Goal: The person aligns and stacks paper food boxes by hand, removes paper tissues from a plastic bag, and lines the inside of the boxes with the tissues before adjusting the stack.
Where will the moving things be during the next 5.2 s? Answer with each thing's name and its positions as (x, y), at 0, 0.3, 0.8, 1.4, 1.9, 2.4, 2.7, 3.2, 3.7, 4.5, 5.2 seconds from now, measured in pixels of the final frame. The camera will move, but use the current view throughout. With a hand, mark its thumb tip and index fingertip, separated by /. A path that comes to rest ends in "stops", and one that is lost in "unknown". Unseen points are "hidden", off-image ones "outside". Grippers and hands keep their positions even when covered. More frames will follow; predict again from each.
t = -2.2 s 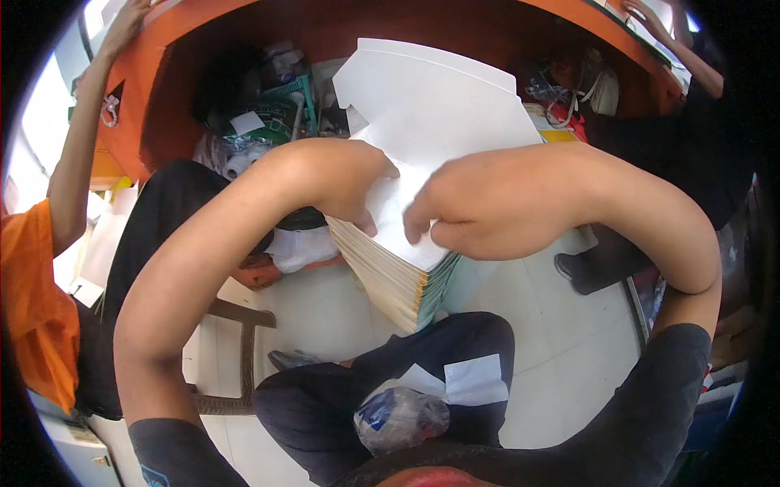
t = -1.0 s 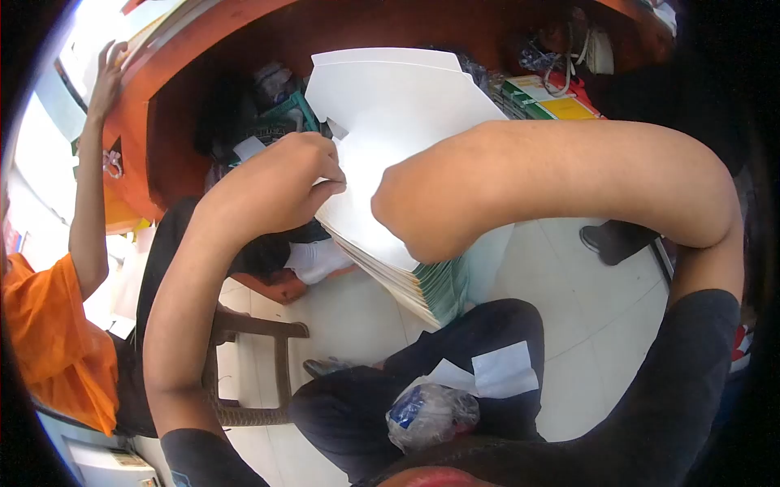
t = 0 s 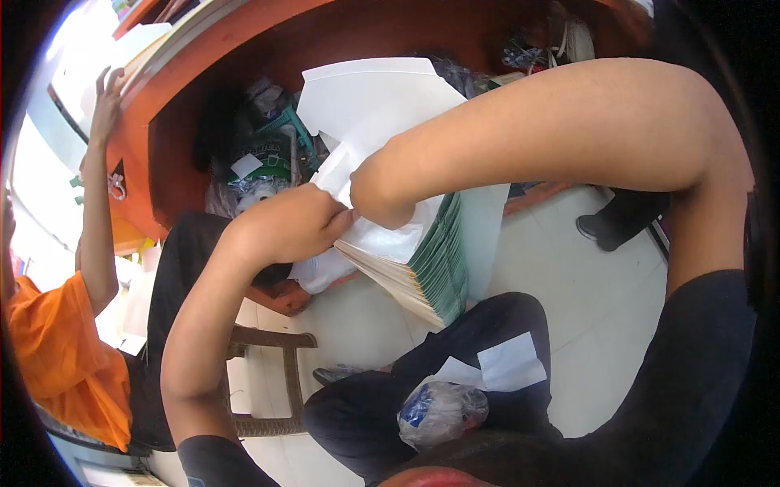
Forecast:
stack of nested paper food boxes: (402, 225) (400, 226) (400, 235) (398, 203) (395, 210) (404, 202) (404, 202) (427, 228) (423, 239) (437, 200) (391, 199)
white tissue liner sheet: (372, 229) (373, 231) (370, 231) (378, 210) (375, 218) (374, 205) (374, 205) (380, 186) (387, 188) (402, 190) (372, 217)
left hand: (346, 218)/(335, 229) (351, 219)/(325, 228) (352, 226)/(333, 241) (362, 234)/(345, 203) (353, 224)/(346, 192) (313, 163)/(321, 156) (250, 265)/(254, 238) (383, 210)/(385, 177) (368, 223)/(351, 187) (256, 301)/(227, 249) (269, 266)/(278, 245)
right hand: (398, 201)/(400, 196) (392, 204)/(393, 199) (388, 213)/(397, 212) (380, 259)/(417, 251) (386, 240)/(411, 243) (578, 263)/(549, 246) (583, 317)/(578, 317) (555, 321)/(548, 319) (552, 328)/(547, 326) (549, 326)/(545, 324) (439, 350)/(466, 312)

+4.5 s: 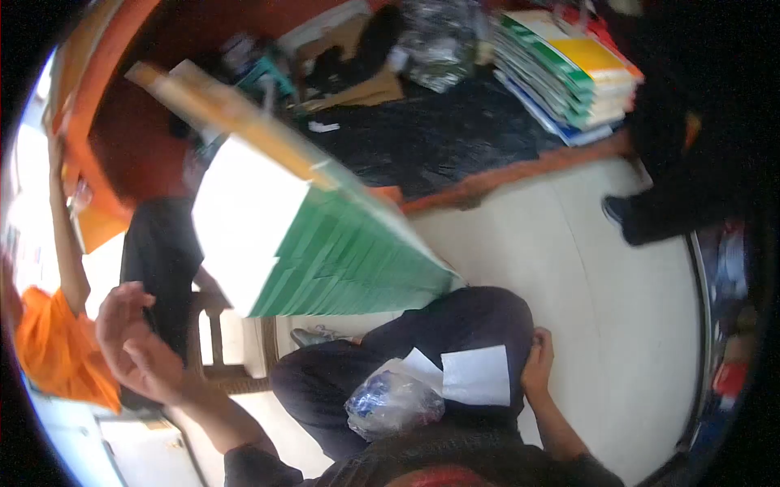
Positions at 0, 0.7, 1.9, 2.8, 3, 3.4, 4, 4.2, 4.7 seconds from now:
stack of nested paper food boxes: (305, 225) (296, 194) (383, 171) (357, 175) (370, 163) (432, 132) hidden hidden (664, 448)
white tissue liner sheet: (244, 219) (279, 214) (368, 106) (328, 118) (342, 100) (464, 47) hidden hidden (660, 454)
left hand: (128, 348)/(114, 290) (188, 269)/(204, 239) (383, 284)/(358, 249) (379, 299)/(342, 262) (377, 298)/(342, 263) (360, 317)/(307, 277) (468, 453)/(451, 432) (533, 477)/(559, 459) (550, 450)/(585, 427)
right hand: (537, 338)/(534, 333) (393, 349)/(431, 312) (393, 311)/(453, 254) (389, 313)/(443, 256) (392, 307)/(449, 255) (391, 325)/(405, 286) (497, 480)/(547, 457) outside/(594, 478) (565, 470)/(587, 457)

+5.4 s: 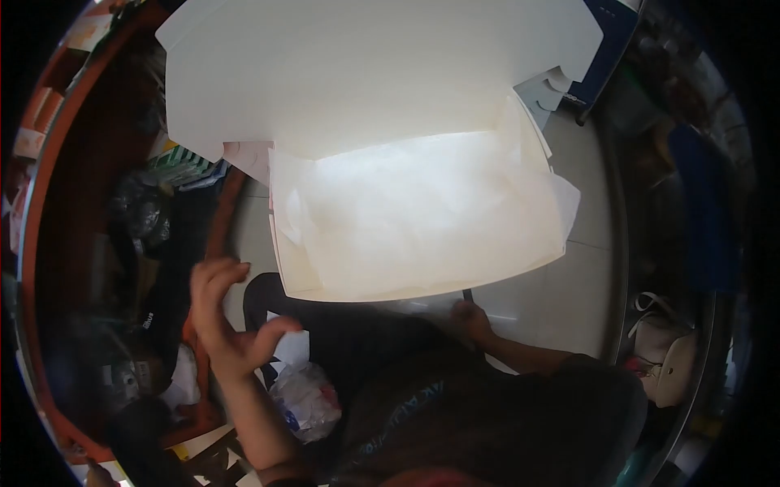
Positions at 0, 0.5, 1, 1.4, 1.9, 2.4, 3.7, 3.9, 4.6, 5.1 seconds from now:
stack of nested paper food boxes: (408, 170) (393, 175) (398, 175) (406, 165) (394, 156) (392, 142) (375, 202) (375, 202) (375, 202) hidden
white tissue liner sheet: (420, 213) (417, 217) (433, 228) (435, 212) (403, 213) (387, 223) (425, 149) (425, 149) (425, 149) hidden
clear printed plastic bag: (305, 402) (305, 402) (305, 402) (305, 402) (305, 402) (305, 402) (305, 402) (305, 402) (335, 414) (320, 424)
white paper tissue: (290, 357) (290, 357) (290, 357) (290, 357) (290, 357) (290, 357) (290, 357) (290, 357) (312, 367) (281, 392)
left hand: (310, 315)/(258, 266) (354, 332)/(363, 236) (377, 357)/(398, 220) (341, 358)/(364, 239) (340, 347)/(329, 282) (327, 379)/(301, 281) (185, 314)/(176, 276) (210, 332)/(203, 311) (324, 422)/(293, 396) (313, 445)/(279, 441)
right hand: (451, 313)/(455, 304) (452, 287)/(437, 289) (476, 294)/(480, 284) (580, 201)/(607, 147) (485, 257)/(505, 240) (434, 237)/(376, 227) (398, 309)/(395, 297) (387, 337)/(384, 325) (386, 356)/(374, 335) (268, 352)/(258, 347)

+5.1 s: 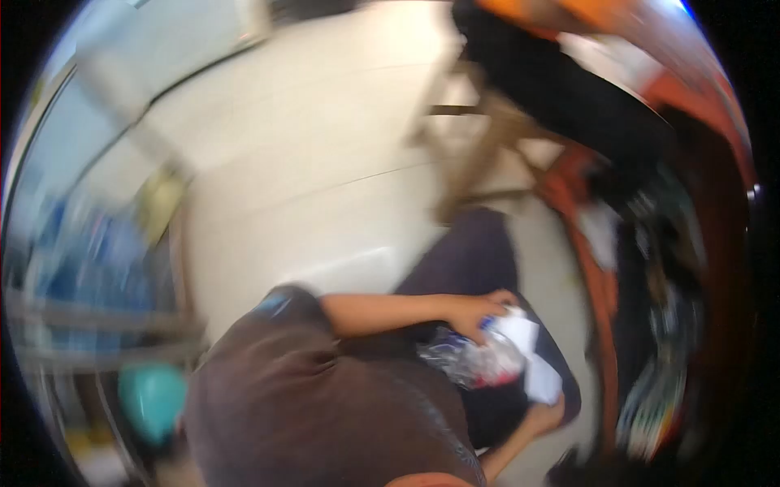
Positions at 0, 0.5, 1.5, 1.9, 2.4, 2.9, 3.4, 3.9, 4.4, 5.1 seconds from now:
clear printed plastic bag: (475, 356) (427, 338) (74, 416) (146, 412) (146, 412) (242, 355) hidden (75, 396) hidden hidden
white paper tissue: (544, 380) (472, 245) (325, 239) (325, 239) (312, 340) hidden hidden hidden hidden hidden
white paper tissue: (517, 331) (434, 293) hidden hidden hidden hidden hidden hidden hidden hidden
left hand: (477, 348)/(511, 322) (392, 343)/(402, 292) unknown
right hand: (547, 391)/(556, 385) (482, 292)/(472, 279) (492, 252)/(488, 248) (492, 253)/(489, 248) (494, 252)/(490, 248) (495, 251)/(491, 246) (496, 255)/(491, 249) (495, 254)/(490, 248) (525, 354)/(525, 348) outside

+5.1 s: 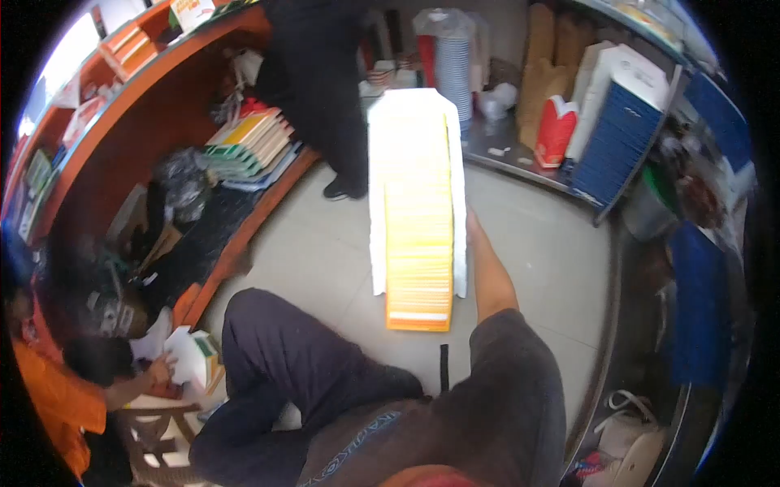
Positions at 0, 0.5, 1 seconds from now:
stack of nested paper food boxes: (417, 207) (397, 239) (397, 241)
left hand: (142, 463)/(127, 462) outside (368, 314)/(351, 297)
right hand: (470, 197)/(449, 204) (438, 219)/(424, 229) (431, 241)/(423, 241)

